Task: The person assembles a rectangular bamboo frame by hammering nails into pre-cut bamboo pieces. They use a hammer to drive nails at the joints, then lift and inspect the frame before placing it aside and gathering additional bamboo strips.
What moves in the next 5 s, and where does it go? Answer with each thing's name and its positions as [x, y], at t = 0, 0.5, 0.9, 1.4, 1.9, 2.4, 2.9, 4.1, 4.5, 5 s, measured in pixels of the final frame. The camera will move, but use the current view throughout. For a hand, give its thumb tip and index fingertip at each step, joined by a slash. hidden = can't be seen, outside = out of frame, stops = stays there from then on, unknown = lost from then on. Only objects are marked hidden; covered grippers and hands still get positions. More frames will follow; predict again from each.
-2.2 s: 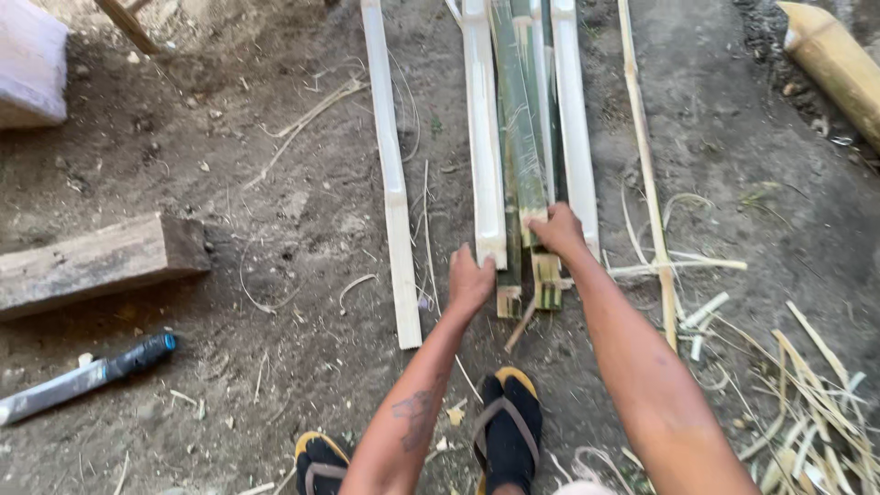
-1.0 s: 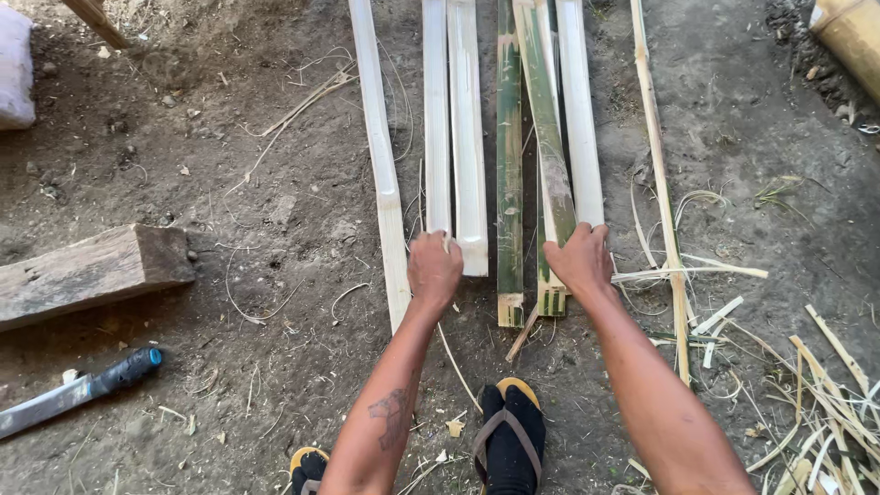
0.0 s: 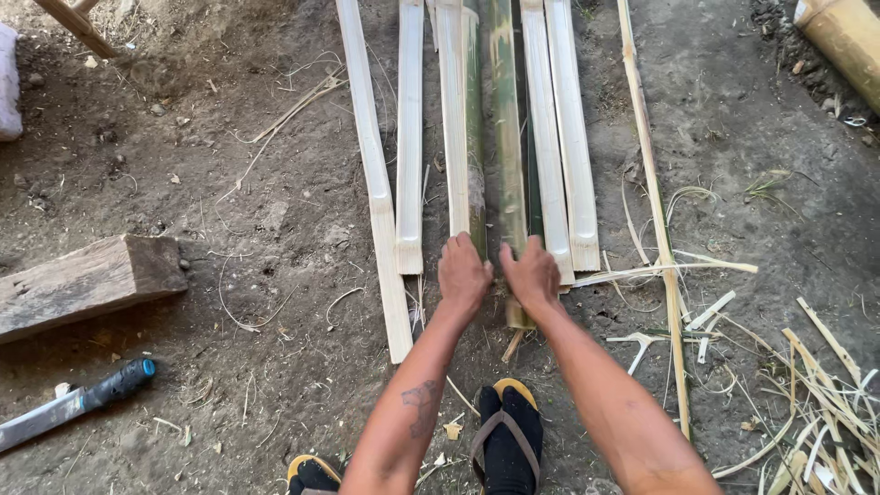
long green bamboo strip with a grey patch: [546, 138] [546, 138] [546, 138] [564, 139] [532, 131] [536, 126] [534, 132] [569, 140] stops
long wide pale bamboo strip: [572, 131] [572, 131] [585, 125] [623, 139] stops
long bamboo strip, mottled green outside: [474, 131] [487, 148] stops
long bamboo strip, green outside and pale inside: [509, 158] [516, 166] [517, 154] [516, 160] [520, 197] [531, 186] [543, 173] [539, 169] stops
long dark green bamboo strip: [532, 179] [532, 179] [532, 179] [532, 179] [532, 179] [546, 144] [564, 126] [551, 149] [544, 133] [542, 145]
left hand: [486, 256]/[466, 234] [497, 262]/[483, 230] [548, 281]/[545, 243] [545, 285]/[535, 246] [520, 265]/[483, 232] [530, 266]/[492, 234] [529, 270]/[489, 233] [528, 308]/[529, 299] [499, 320]/[502, 314] [506, 327]/[509, 322]
right hand: [506, 244]/[524, 250] [535, 229]/[556, 210] [574, 228]/[607, 219] [548, 240]/[547, 235] [550, 215]/[564, 209] [523, 217]/[534, 224] [551, 199]/[545, 212] [546, 242]/[567, 225] [537, 221]/[563, 207] [533, 239]/[567, 220]

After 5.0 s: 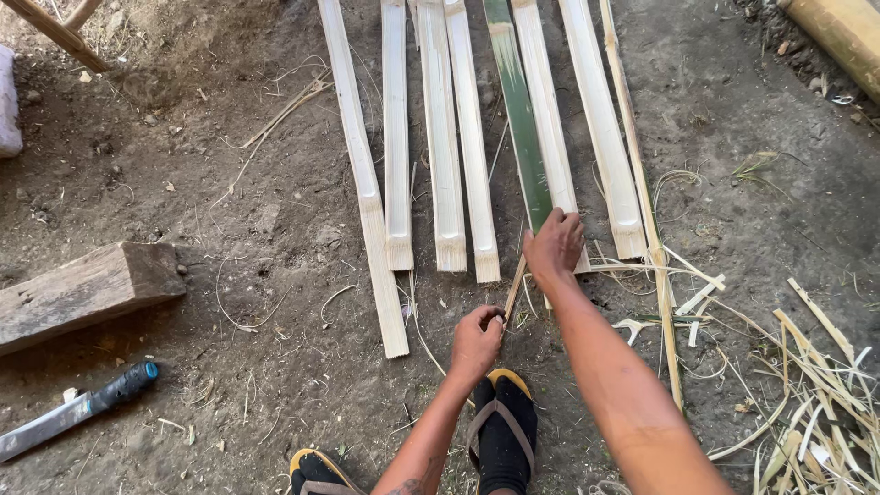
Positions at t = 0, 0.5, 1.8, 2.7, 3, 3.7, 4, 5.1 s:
long wide bamboo strip, olive green outside: [441, 135] [441, 135] [441, 135] [441, 135] [438, 133] [457, 131] [472, 119] [396, 123]
long bamboo strip, mottled green outside: [472, 140] [472, 140] [472, 140] [472, 140] [466, 132] [469, 147] [457, 133] [383, 139]
left hand: [499, 318]/[502, 313] [506, 321]/[509, 317] [509, 329]/[513, 325] [502, 328]/[506, 321] [444, 273]/[442, 264] [442, 291]/[445, 283] [447, 296]/[452, 289] [405, 301]/[409, 293]
right hand: [524, 231]/[556, 211] [526, 225]/[551, 210] [512, 231]/[540, 211] [458, 227]/[486, 196] [439, 238]/[469, 206] [455, 226]/[452, 216] [460, 224]/[490, 215] [393, 222]/[432, 206]

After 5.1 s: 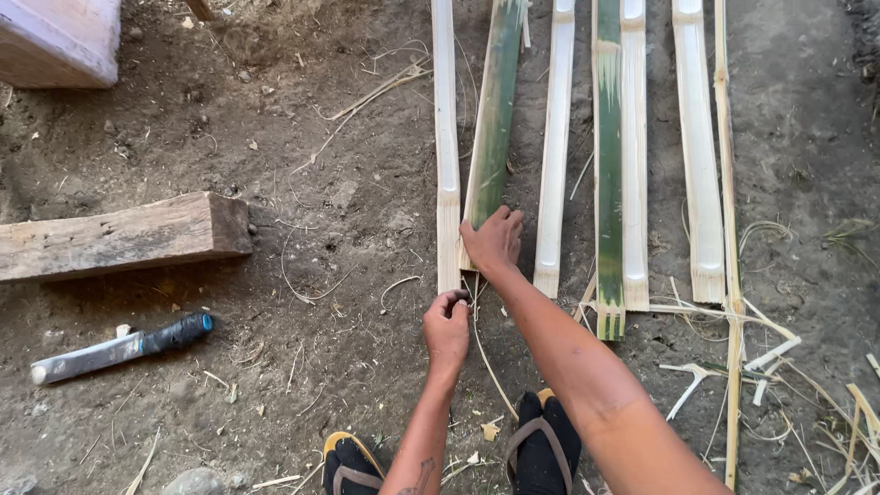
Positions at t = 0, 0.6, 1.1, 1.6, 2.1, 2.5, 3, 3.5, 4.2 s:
long green bamboo strip with a grey patch: [634, 158] [634, 158] [634, 158] [657, 147] [654, 154] [697, 133] [676, 158] [649, 163] [464, 253]
long wide pale bamboo strip: [698, 151] [698, 151] [698, 151] [698, 151] [698, 151] [684, 152] [664, 160] [635, 161] [454, 260]
long narrow pale bamboo strip: [555, 148] [588, 138] stops
long wide bamboo strip, olive green outside: [492, 124] [542, 121] stops
left hand: [460, 302]/[464, 294] [483, 304]/[488, 299] [517, 310]/[521, 306] [533, 307]/[535, 302] [535, 313]/[539, 309] [537, 316]/[542, 312] [537, 320]/[540, 315] [567, 287]/[573, 293] [346, 432]/[346, 437]
right hand: [463, 220]/[503, 211] [517, 235]/[553, 201] [600, 242]/[622, 222] [634, 246]/[660, 221] [632, 266]/[661, 242] [679, 240]/[706, 217] [646, 253]/[687, 236] [606, 253]/[638, 244] [461, 341]/[457, 282]

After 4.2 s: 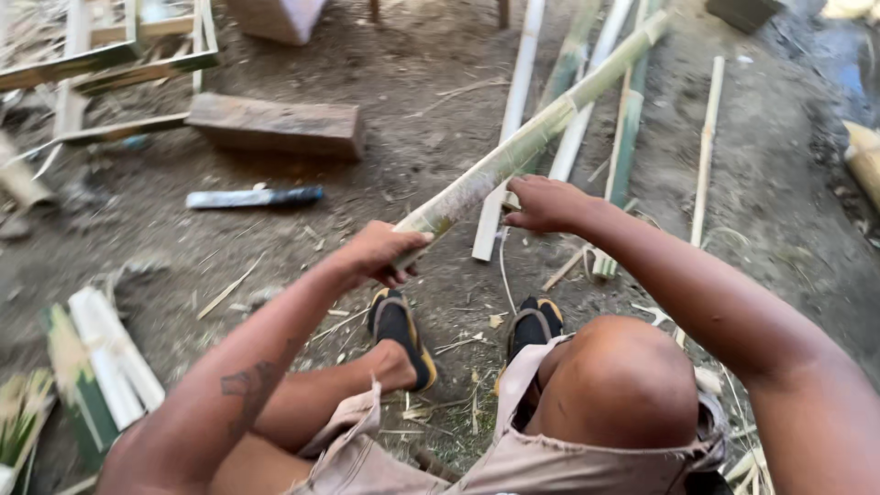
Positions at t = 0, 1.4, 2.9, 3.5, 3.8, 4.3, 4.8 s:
long green bamboo strip with a grey patch: [529, 138] [296, 352] [234, 454] [234, 454] [234, 454] [234, 446] outside
long wide pale bamboo strip: [527, 131] [210, 406] outside stops
short bamboo piece: hidden [103, 373] [87, 357] [196, 320] [326, 240] [364, 236] [236, 339]
left hand: [428, 236]/[419, 254] outside [167, 401]/[127, 409] [122, 360]/[112, 327] [222, 298]/[224, 290] [346, 330]/[330, 311] [216, 409]/[209, 399]
right hand: [504, 223]/[509, 190] [277, 408]/[259, 401] [291, 386]/[285, 372] [294, 280]/[288, 242] [328, 211]/[348, 203] [355, 205]/[371, 199] [230, 305]/[240, 291]

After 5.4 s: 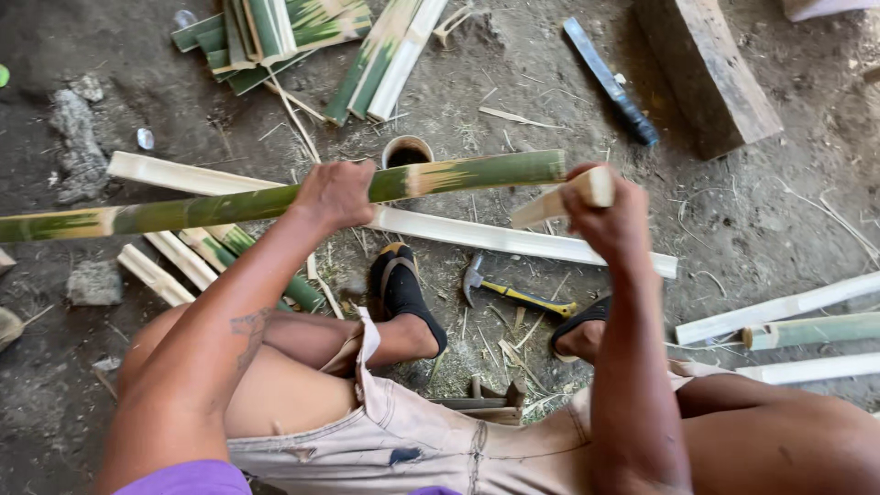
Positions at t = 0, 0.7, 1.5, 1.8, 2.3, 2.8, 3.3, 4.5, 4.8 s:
long green bamboo strip with a grey patch: [247, 206] [251, 213] [268, 198] [255, 196] [268, 190] [287, 186] [273, 193] [302, 206] [307, 205]
short bamboo piece: [557, 201] hidden hidden hidden [522, 189] [524, 184] [525, 193] [530, 167] [529, 169]
claw hammer with yellow and black handle: [512, 292] [512, 292] [505, 301] [595, 260] [542, 133] [543, 141] [540, 135] [542, 232] [545, 235]
left hand: [350, 194]/[354, 187] [366, 231]/[357, 183] [536, 206]/[528, 156] [536, 199]/[525, 152] [464, 225]/[462, 224] [411, 174]/[409, 176] [431, 204]/[428, 207] [516, 216]/[509, 206] [513, 216]/[514, 204]
right hand: [562, 193]/[567, 181] [506, 195]/[522, 170] [510, 308]/[513, 292] [608, 278]/[603, 276] [532, 153]/[533, 162] [531, 161]/[530, 169] [529, 155]/[527, 164] [514, 247]/[522, 215] [515, 250]/[523, 227]

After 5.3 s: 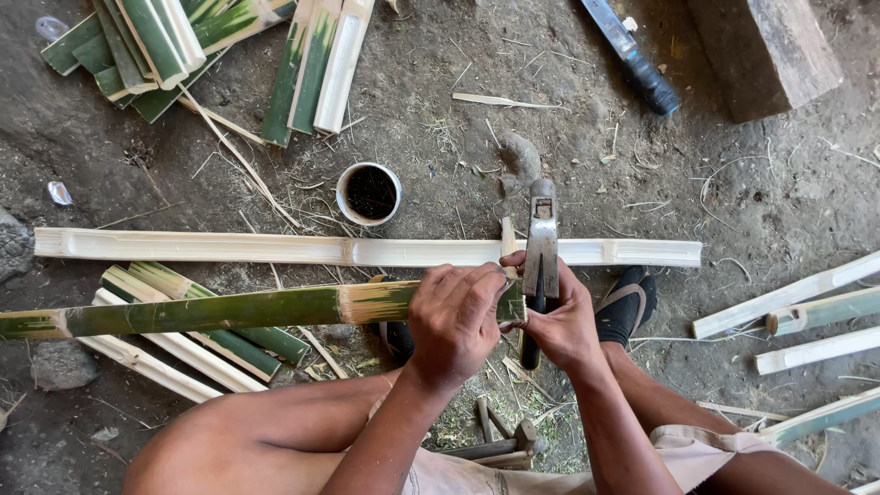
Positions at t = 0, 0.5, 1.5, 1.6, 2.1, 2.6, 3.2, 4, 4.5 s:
long green bamboo strip with a grey patch: [234, 311] [235, 313] [238, 308] [237, 311] [230, 314] [196, 325] [193, 314] stops
short bamboo piece: [509, 241] [510, 241] [511, 240] [510, 240] [510, 240] [509, 249] [508, 260] stops
claw hammer with yellow and black handle: [538, 278] [545, 282] [543, 280] [542, 280] [542, 274] [626, 309] [611, 321] [622, 357] [662, 363]
left hand: [504, 279]/[500, 273] [501, 282]/[499, 276] [498, 279]/[502, 270] [499, 278]/[503, 270] [505, 270]/[500, 265] [493, 223]/[487, 212] [519, 216]/[517, 197] [529, 218]/[526, 209] [533, 224]/[529, 216]
right hand: [506, 307]/[512, 262] [508, 313]/[514, 267] [508, 311]/[516, 264] [507, 309]/[516, 262] [505, 303]/[517, 256] [607, 351]/[599, 296] [632, 406]/[619, 381] [654, 457]/[673, 441] [655, 453]/[686, 443]

